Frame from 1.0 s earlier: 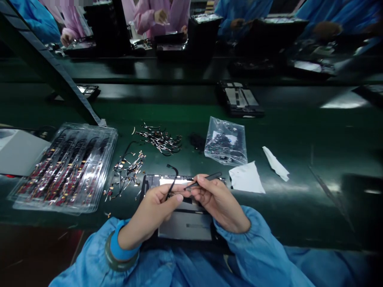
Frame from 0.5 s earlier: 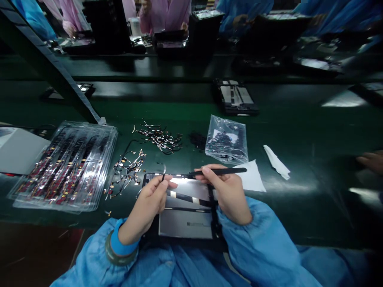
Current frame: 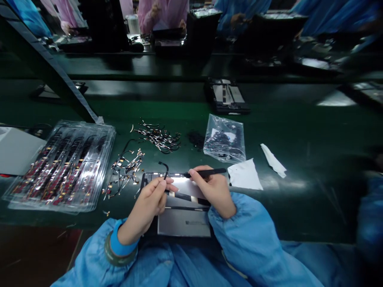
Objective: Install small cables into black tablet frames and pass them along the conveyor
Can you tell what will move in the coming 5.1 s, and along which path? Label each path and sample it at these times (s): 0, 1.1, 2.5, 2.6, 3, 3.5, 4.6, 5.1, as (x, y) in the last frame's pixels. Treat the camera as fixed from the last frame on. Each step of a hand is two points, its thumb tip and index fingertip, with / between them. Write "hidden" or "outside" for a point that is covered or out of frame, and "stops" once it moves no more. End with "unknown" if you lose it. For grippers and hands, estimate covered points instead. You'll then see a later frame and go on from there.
black tweezers: (206, 172) (180, 209) hidden hidden hidden hidden (211, 188) (241, 213)
small black flex cable: (166, 171) (171, 190) hidden hidden hidden hidden hidden (195, 181)
black tablet frame: (183, 205) (183, 205) (183, 205) (183, 205) (183, 205) (183, 205) (183, 205) (191, 204)
left hand: (169, 179)/(173, 182) (168, 189)/(170, 192) (24, 231)/outside (54, 205)/(33, 200) (178, 189)/(180, 181) (175, 188)/(182, 186) (175, 187)/(187, 180) (183, 177)/(175, 175)
right hand: (193, 170)/(193, 173) (176, 195)/(171, 199) unknown

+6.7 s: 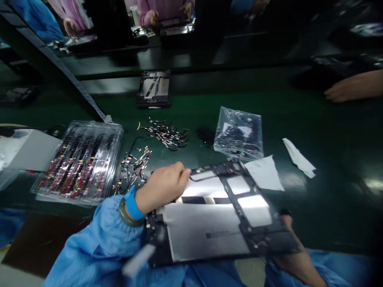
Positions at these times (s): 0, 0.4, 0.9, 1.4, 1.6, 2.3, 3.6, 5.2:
black tweezers: (285, 214) (283, 156) (218, 102) (163, 175) (146, 164) (152, 152) (179, 181) (266, 166)
black tablet frame: (215, 214) (217, 136) (138, 88) stops
flat black pad: (218, 231) (216, 148) (137, 96) stops
small black flex cable: hidden hidden hidden hidden hidden (136, 152) (161, 163) hidden
left hand: (188, 171)/(183, 178) (146, 170)/(143, 158) (144, 179)/(143, 168) (135, 187)/(136, 178) (142, 190)/(144, 182) (143, 178)/(142, 164) (175, 178)/(179, 192) unknown
right hand: (274, 211)/(243, 201) (283, 139)/(270, 134) (204, 108)/(208, 105) (161, 171)/(157, 169) (147, 164)/(143, 162) (147, 154)/(148, 154) (170, 173)/(163, 169) (245, 158)/(246, 155)

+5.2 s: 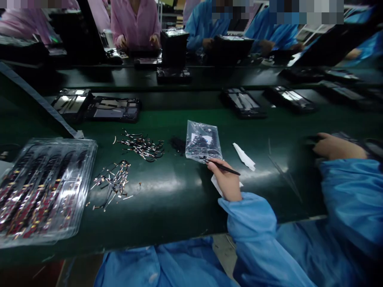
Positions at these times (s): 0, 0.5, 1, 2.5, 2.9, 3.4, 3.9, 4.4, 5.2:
black tweezers: (224, 167) (226, 167) (223, 165) (183, 182) (179, 184) (179, 185) (183, 185) (116, 213) outside
small black flex cable: hidden hidden (63, 189) (155, 179) (154, 176) (155, 181) (160, 178) outside hidden
right hand: (210, 162)/(210, 160) (212, 162)/(213, 161) (210, 161)/(210, 159) (176, 182)/(174, 184) (174, 182)/(173, 184) (176, 182)/(173, 185) (180, 182)/(178, 185) (111, 215)/(111, 219) outside

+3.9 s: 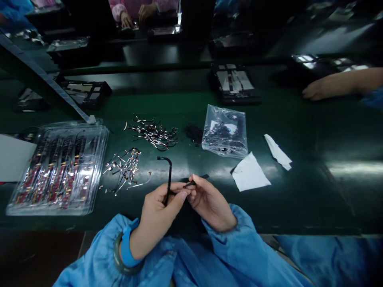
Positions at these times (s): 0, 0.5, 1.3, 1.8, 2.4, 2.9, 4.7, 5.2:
black tweezers: (196, 180) (122, 203) outside outside (57, 236) (96, 210) (224, 170) (222, 172)
small black flex cable: (170, 170) (28, 255) outside outside (21, 247) (52, 219) hidden hidden
black tablet frame: (232, 41) (232, 41) (232, 41) (232, 41) (232, 41) (232, 41) hidden (182, 110)
left hand: (188, 193)/(186, 185) (52, 250)/(63, 237) outside outside (43, 253)/(39, 242) (77, 225)/(75, 216) unknown
right hand: (193, 177)/(190, 179) (117, 205)/(118, 208) outside outside (48, 230)/(57, 226) (97, 200)/(90, 206) (224, 166)/(227, 168) unknown

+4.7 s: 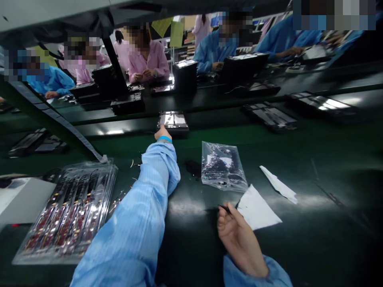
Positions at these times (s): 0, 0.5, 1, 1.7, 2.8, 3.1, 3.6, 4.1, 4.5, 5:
black tweezers: (226, 209) (221, 212) (216, 215) (200, 205) (173, 280) (204, 242) hidden hidden hidden hidden
small black flex cable: hidden hidden (110, 223) (143, 214) (157, 232) (174, 223) (188, 212) (188, 213) (187, 212) (193, 210)
black tablet frame: hidden (175, 162) (190, 250) stops
flat black pad: hidden (180, 175) (190, 272) stops

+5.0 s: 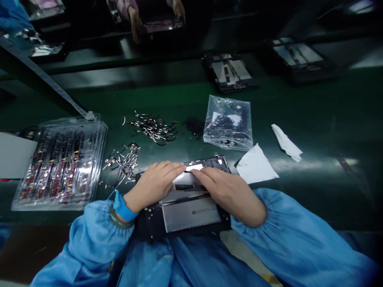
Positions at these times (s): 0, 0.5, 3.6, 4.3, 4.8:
black tweezers: hidden hidden hidden (207, 177) (254, 146)
small black flex cable: (190, 165) (193, 165) (184, 177) stops
black tablet frame: (186, 198) (186, 198) (184, 203) (178, 205) (183, 205)
left hand: (170, 179)/(185, 170) (173, 180)/(185, 171) (172, 170)/(185, 156) (175, 173)/(184, 156) (173, 171)/(177, 157)

